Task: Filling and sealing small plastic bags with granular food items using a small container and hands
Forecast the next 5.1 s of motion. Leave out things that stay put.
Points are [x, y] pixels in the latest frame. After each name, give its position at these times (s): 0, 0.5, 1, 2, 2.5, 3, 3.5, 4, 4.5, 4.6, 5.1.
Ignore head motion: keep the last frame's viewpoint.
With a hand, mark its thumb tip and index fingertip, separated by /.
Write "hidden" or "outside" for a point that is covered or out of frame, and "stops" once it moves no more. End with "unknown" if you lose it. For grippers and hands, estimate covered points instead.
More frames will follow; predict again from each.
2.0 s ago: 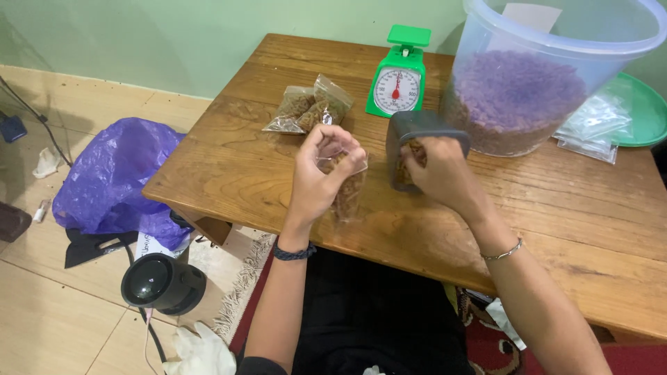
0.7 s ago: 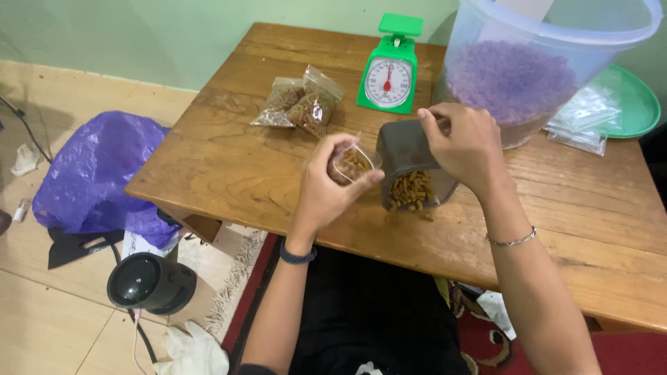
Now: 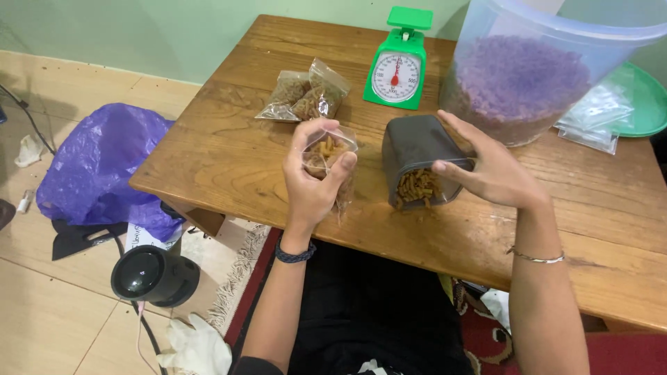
small clear bag of brown snacks: [331, 167] [329, 158] [318, 163] [351, 176] [348, 182] [365, 238] [382, 291] [394, 305] [380, 313] [380, 330] [391, 320]
left hand: [354, 153]/[337, 124] [357, 148]/[332, 124] [349, 175]/[324, 150] [373, 211]/[357, 148] [375, 211]/[359, 145] [394, 267]/[377, 201] [384, 251]/[384, 263] [384, 279]/[402, 239] [367, 277]/[392, 259] [367, 279]/[393, 264] [378, 272]/[394, 268]
right hand: [433, 168]/[437, 112] [457, 155]/[451, 101] [461, 189]/[471, 173] [437, 171]/[433, 169] [362, 154]/[352, 154] [394, 227]/[383, 226] [408, 273]/[401, 274] [421, 286]/[413, 278] [377, 302]/[380, 300] [375, 294]/[391, 308] [393, 266]/[393, 289]

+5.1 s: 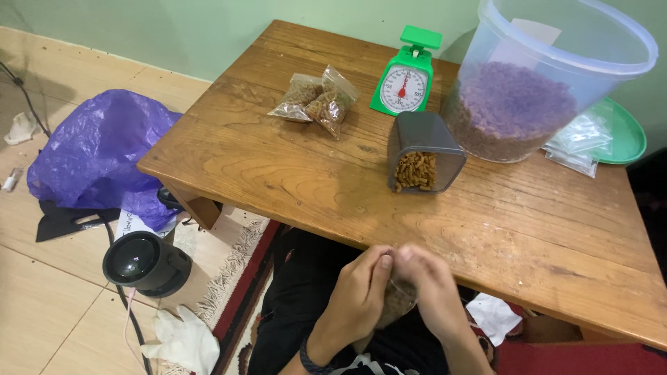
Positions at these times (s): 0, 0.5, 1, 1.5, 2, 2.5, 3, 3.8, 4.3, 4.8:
small clear bag of brown snacks: [394, 305] [401, 299] [402, 302] [393, 292] [400, 298] [399, 304] [405, 300] [411, 315] [409, 332] [412, 335]
left hand: [386, 258]/[399, 257] [396, 264]/[399, 263] [400, 273]/[403, 270] [378, 254]/[375, 267] [414, 274]/[412, 265] [410, 272]/[407, 278] [418, 282]/[415, 279] [427, 315]/[426, 277] [408, 294]/[408, 306] [418, 306]/[413, 315]
right hand: [397, 256]/[396, 278] [432, 197]/[429, 188] [415, 146]/[425, 123] [450, 215]/[426, 198] [426, 274]/[416, 271] [425, 284]/[421, 286] [432, 288]/[428, 292] [433, 297]/[437, 306] [427, 321]/[425, 299] [422, 318]/[421, 316]

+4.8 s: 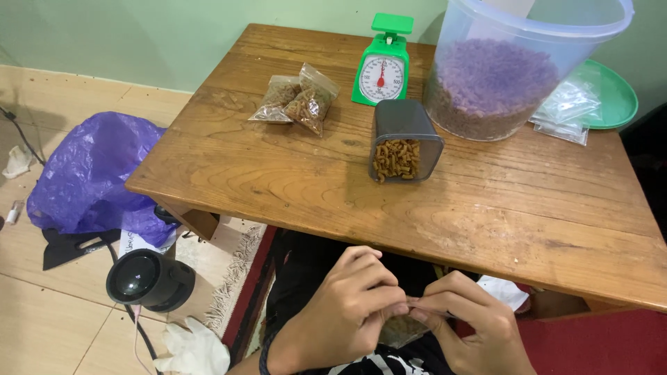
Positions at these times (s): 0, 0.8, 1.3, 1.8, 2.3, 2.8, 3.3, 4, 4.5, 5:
small clear bag of brown snacks: [400, 328] [401, 341] [404, 354] [402, 361] [407, 362] [403, 335] [417, 224] [422, 183] outside outside
left hand: [403, 298]/[399, 308] [383, 309]/[396, 318] [382, 331]/[388, 334] [378, 345]/[392, 344] [387, 331]/[389, 342] [404, 309]/[402, 312] [377, 215]/[403, 214] [413, 145]/[418, 152] outside outside/[385, 20]
right hand: [411, 309]/[410, 308] [415, 314]/[412, 319] [418, 335]/[418, 341] [415, 348]/[417, 349] [417, 350]/[412, 350] [417, 311]/[415, 312] [431, 212]/[428, 210] [439, 176]/[440, 151] [605, 6]/outside [629, 99]/[632, 88]

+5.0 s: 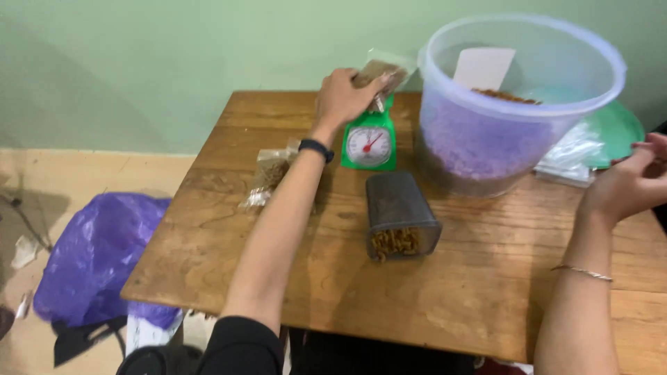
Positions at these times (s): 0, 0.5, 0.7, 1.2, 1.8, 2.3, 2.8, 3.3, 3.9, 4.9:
small clear bag of brown snacks: [381, 77] [380, 76] [379, 73] [257, 110] [235, 175] [236, 183] [231, 203] stops
clear plastic zip bag: hidden hidden hidden hidden hidden [576, 144] [651, 186] outside [403, 329] outside
left hand: [389, 76]/[368, 97] [382, 75]/[345, 47] [386, 84]/[347, 51] [261, 110]/[247, 106] [231, 184]/[206, 175] [241, 193]/[225, 182] [272, 257]/[261, 242] outside/[366, 314] [377, 350]/[359, 335] outside
right hand: [646, 148]/[647, 138] [618, 174]/[629, 163] [608, 178]/[611, 163] [585, 183]/[590, 177] [580, 173]/[614, 156] [581, 152]/[578, 143] outside outside outside outside

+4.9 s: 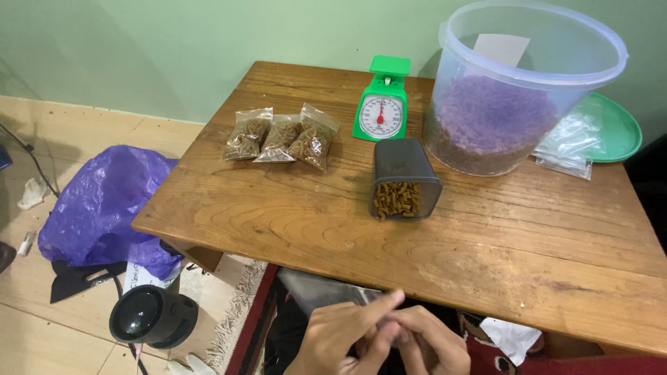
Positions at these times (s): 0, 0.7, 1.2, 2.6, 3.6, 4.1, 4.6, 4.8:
clear plastic zip bag: [331, 295] [376, 306] [355, 266] [346, 272] [318, 219] [338, 237] stops
left hand: [395, 320]/[396, 291] [384, 326]/[392, 277] [375, 315]/[395, 278] [395, 296]/[408, 253] [343, 232]/[331, 178] [368, 247]/[358, 222] [374, 250]/[369, 212] [370, 252]/[368, 214]
right hand: [398, 326]/[383, 314] [387, 341]/[392, 322] [393, 307]/[387, 301] [408, 277]/[415, 261] [394, 224]/[389, 226] [378, 217]/[375, 219] [390, 221]/[379, 215] [382, 223]/[378, 218]

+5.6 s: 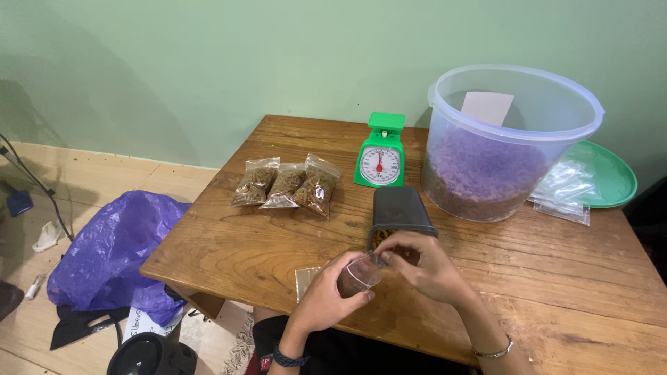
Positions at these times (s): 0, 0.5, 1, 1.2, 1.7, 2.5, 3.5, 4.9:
right hand: [384, 253]/[375, 257] [386, 262]/[382, 259] [375, 268]/[381, 273] [385, 252]/[386, 259] [386, 257]/[379, 255] [386, 259]/[381, 255] [389, 262]/[383, 266] [391, 255]/[386, 251]

